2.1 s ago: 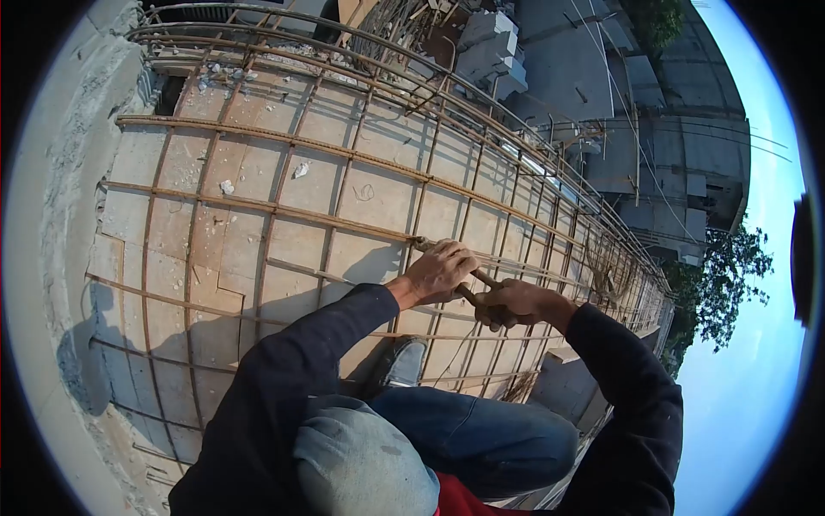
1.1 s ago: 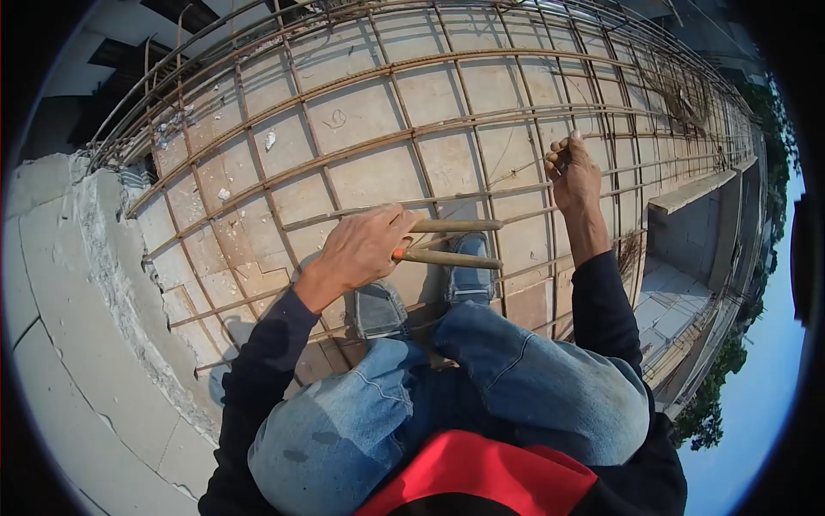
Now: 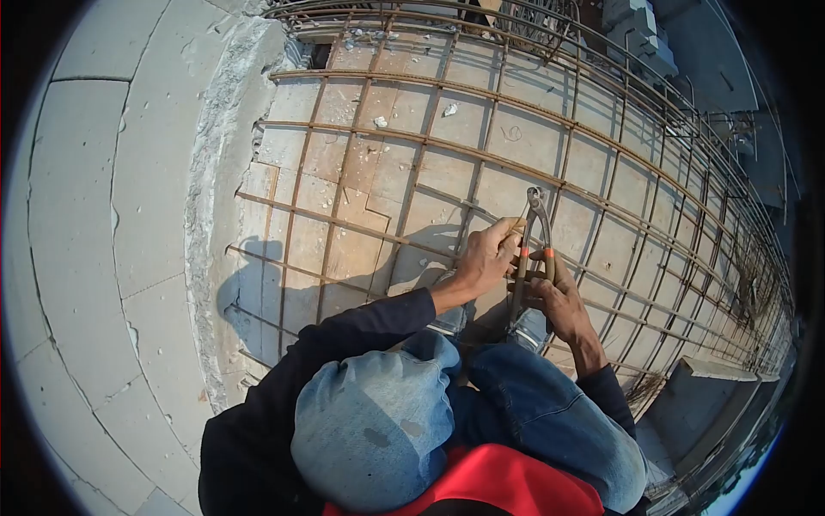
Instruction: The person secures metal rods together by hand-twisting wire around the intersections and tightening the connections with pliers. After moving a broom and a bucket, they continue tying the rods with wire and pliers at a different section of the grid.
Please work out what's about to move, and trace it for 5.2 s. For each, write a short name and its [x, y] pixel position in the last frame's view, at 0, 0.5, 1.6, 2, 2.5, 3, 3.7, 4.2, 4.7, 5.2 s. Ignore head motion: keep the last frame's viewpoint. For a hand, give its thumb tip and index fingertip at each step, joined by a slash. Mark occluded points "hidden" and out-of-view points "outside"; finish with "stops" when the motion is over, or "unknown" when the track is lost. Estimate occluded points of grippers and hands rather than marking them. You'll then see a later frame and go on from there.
metal pliers with orange-banded handles: [536, 248] [602, 238] [613, 258] stops
thin tie wire: [522, 217] [463, 147] [498, 258] [547, 161] [422, 221] [461, 243] [461, 307] [508, 238] [494, 223] [485, 226]
left hand: [520, 238]/[522, 225] [445, 167]/[451, 162] [445, 261]/[449, 264] [428, 225]/[432, 190] [242, 246]/[247, 239] [387, 289]/[381, 267] [378, 327]/[392, 324] [447, 290]/[449, 290] [444, 254]/[443, 255] [441, 252]/[440, 254]
right hand: [540, 279]/[535, 256] [613, 282]/[603, 269] [545, 265]/[538, 261] [649, 216]/[640, 214] [623, 209]/[617, 205] [561, 226]/[552, 222] [546, 281]/[536, 277] [577, 192]/[574, 189] [605, 179]/[612, 186] [607, 179]/[612, 182]

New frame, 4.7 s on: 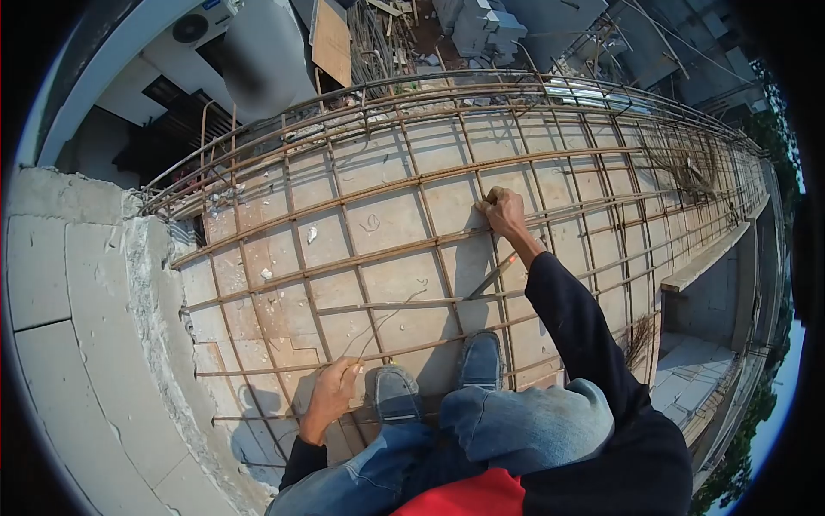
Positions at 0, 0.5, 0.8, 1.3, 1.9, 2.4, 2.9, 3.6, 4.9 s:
thin tie wire: [387, 317] [383, 322] [384, 308] [399, 289] [409, 286] [414, 291] [402, 294] [417, 288] [444, 281]
left hand: [357, 367]/[360, 365] [356, 366]/[359, 365] [357, 361]/[360, 362] [372, 339]/[376, 341] [382, 326]/[385, 326] [383, 329]/[386, 330] [377, 336]/[379, 335] [393, 322]/[394, 322] [422, 321]/[424, 326]
right hand: [476, 204]/[487, 204] [478, 203]/[486, 201] [482, 204]/[489, 203] [516, 391]/[524, 389] [518, 392]/[524, 391] [519, 400]/[525, 400] [521, 401]/[527, 402] [547, 313]/[548, 312] [508, 198]/[509, 196]

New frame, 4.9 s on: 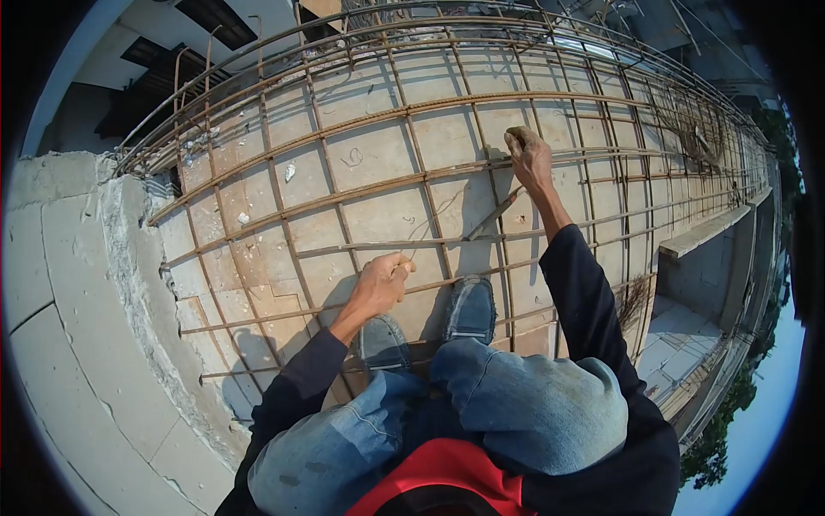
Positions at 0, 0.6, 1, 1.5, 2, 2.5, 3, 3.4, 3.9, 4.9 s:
metal pliers with orange-banded handles: [522, 200] [522, 200] [522, 200] [522, 200] [522, 200] [522, 200] [522, 200] [537, 207] [603, 287] [544, 177]
thin tie wire: [432, 219] [467, 187] [477, 180] [503, 181] [506, 147] [495, 134] [496, 232] [474, 182] [487, 198] [495, 188]
left hand: [407, 263]/[410, 269] [453, 226]/[452, 229] [459, 224]/[460, 228] [492, 196]/[488, 202] [516, 126]/[513, 132] [571, 155]/[569, 146] [527, 279]/[534, 269] [471, 187]/[465, 187] [600, 281]/[583, 238] [496, 194]/[502, 195]
right hand: [505, 135]/[506, 132] [499, 145]/[498, 143] [500, 150]/[503, 144] [498, 162]/[498, 157] [500, 177]/[493, 167] [494, 163]/[495, 152] [476, 218]/[480, 198] [561, 251]/[566, 253] [624, 336]/[628, 326] [570, 197]/[574, 190]

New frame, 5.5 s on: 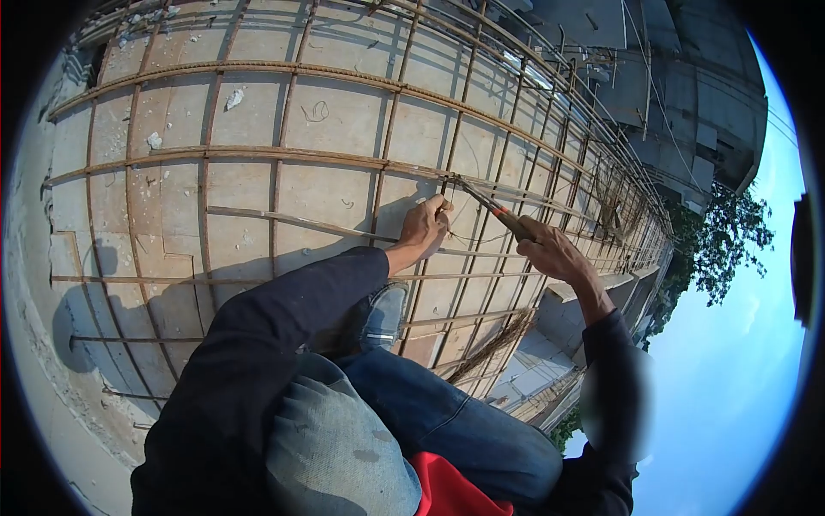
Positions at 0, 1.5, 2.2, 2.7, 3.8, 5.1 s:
metal pliers with orange-banded handles: [499, 212] [494, 224] [488, 225] [490, 217] [493, 210] [479, 258]
thin tie wire: [454, 193] hidden hidden hidden hidden [472, 234]
left hand: [443, 213]/[446, 209] [505, 225]/[511, 217] [503, 230]/[519, 213] [508, 225]/[508, 220] [510, 243]/[526, 210] [439, 273]/[448, 214]
right hand: [521, 245]/[523, 236] [518, 253]/[519, 239] [507, 254]/[496, 265] [514, 239]/[522, 225] [521, 243]/[525, 256] [487, 322]/[453, 289]

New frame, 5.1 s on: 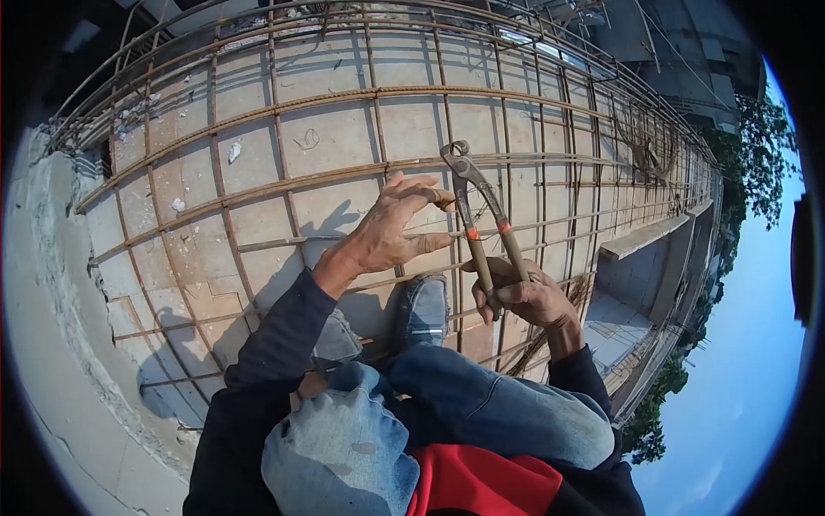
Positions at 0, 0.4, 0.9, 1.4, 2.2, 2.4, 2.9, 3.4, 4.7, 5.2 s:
metal pliers with orange-banded handles: [487, 230] [446, 304] [483, 265] [526, 217] stops
thin tie wire: [467, 206] [372, 175] [323, 160] [395, 221] [371, 317] [343, 341] [358, 337] [344, 382] [357, 219] [446, 135]
left hand: [448, 254]/[446, 194] [350, 167]/[346, 162] [305, 201]/[326, 213] [343, 250]/[352, 255] [325, 374]/[330, 373] [295, 378]/[306, 381] [348, 347]/[344, 336] [314, 389]/[321, 377] [304, 280]/[301, 250] [424, 152]/[415, 161]
right hand: [506, 292]/[471, 267] [490, 313]/[467, 271] [509, 297]/[505, 268] [532, 247]/[531, 238] [404, 297]/[403, 272] [389, 332]/[378, 317] [381, 331]/[373, 326] [385, 382]/[378, 383] [404, 212]/[400, 210] [509, 75]/[498, 75]

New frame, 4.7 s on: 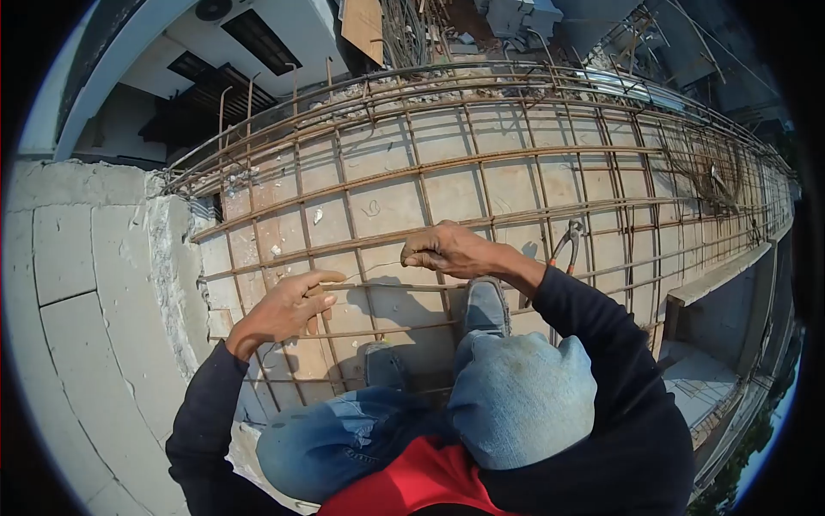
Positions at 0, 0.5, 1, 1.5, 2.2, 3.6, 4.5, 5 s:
metal pliers with orange-banded handles: [565, 253] [565, 253] [565, 253] [565, 253] [565, 253] [565, 253] [564, 203] [531, 180]
thin tie wire: [374, 267] [451, 202] [459, 188] [460, 178] [486, 146] [485, 187] [458, 188] [498, 208]
left hand: [334, 301]/[341, 285] [433, 218]/[433, 225] [447, 201]/[453, 204] [451, 195]/[456, 197] [481, 142]/[482, 147] [473, 174]/[451, 178] [556, 163]/[561, 183] [478, 176]/[474, 176]
right hand: [412, 263]/[413, 262] [514, 136]/[511, 137] [496, 137]/[490, 134] [493, 144]/[484, 140] [491, 159]/[490, 155] [576, 260]/[599, 264] [556, 226]/[571, 219] [535, 199]/[536, 185]

